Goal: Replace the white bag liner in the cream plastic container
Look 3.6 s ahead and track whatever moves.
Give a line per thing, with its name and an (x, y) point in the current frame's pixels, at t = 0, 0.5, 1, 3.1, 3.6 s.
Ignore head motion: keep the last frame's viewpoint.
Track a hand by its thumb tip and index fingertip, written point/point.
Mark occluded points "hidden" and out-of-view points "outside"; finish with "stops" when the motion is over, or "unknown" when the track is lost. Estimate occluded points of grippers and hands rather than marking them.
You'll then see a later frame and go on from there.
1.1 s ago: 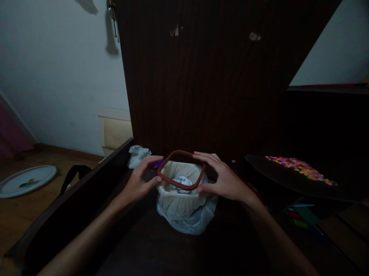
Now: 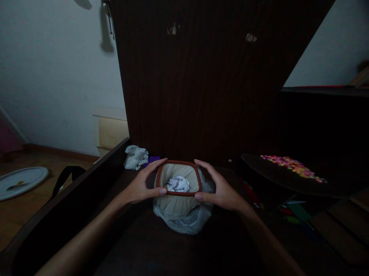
red-brown square rim ring: (179, 178) (178, 178) (178, 178) (213, 159) (208, 155)
cream container with white bag liner: (180, 196) (180, 196) (180, 199) (210, 171) (205, 166)
left hand: (167, 190)/(168, 160) (167, 193)/(168, 162) (171, 224)/(172, 179) (208, 189)/(200, 176) (188, 169)/(190, 165)
right hand: (193, 196)/(194, 161) (193, 195)/(190, 164) (186, 228)/(182, 181) (209, 186)/(211, 172) (202, 178)/(204, 168)

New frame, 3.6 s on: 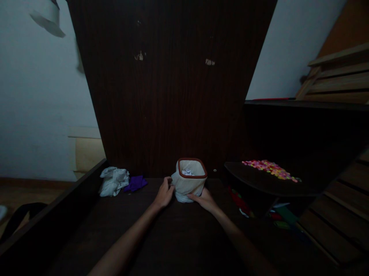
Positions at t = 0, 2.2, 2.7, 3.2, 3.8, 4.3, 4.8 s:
left hand: (173, 187)/(175, 181) (133, 194)/(132, 184) (149, 194)/(150, 186) (153, 201)/(156, 193) (163, 225)/(170, 210) (178, 205)/(182, 206) (180, 201)/(176, 197)

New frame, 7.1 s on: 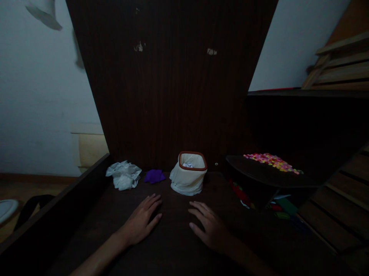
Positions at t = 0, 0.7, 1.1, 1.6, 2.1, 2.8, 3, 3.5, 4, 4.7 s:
red-brown square rim ring: (193, 161) (193, 161) (193, 161) (193, 161) (193, 161) (193, 161) (193, 161) (193, 161) (191, 161) (186, 177)
cream container with white bag liner: (190, 174) (190, 174) (190, 174) (190, 174) (190, 174) (190, 174) (190, 174) (190, 174) (188, 175) (182, 193)
left hand: (160, 215)/(163, 202) (160, 237)/(167, 211) (160, 236)/(167, 211) (160, 236)/(168, 211) (160, 236)/(167, 210) (160, 236)/(168, 211) (160, 235)/(168, 211) (161, 235)/(167, 211) (161, 234)/(167, 211) (169, 203)/(162, 172)
right hand: (192, 223)/(188, 212) (183, 237)/(177, 214) (183, 235)/(177, 213) unknown

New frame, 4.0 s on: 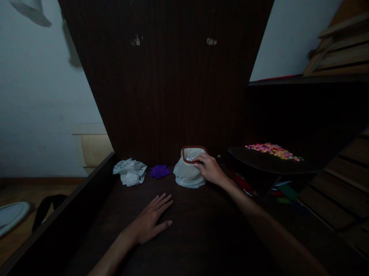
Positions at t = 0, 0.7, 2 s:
red-brown square rim ring: (195, 155) (191, 170) (188, 177)
cream container with white bag liner: (192, 168) (189, 185) (185, 194)
left hand: (172, 223)/(174, 203) (177, 195)/(168, 167) (187, 200)/(173, 158)
right hand: (195, 164)/(190, 163) (192, 183)/(186, 183) (193, 198)/(184, 163)

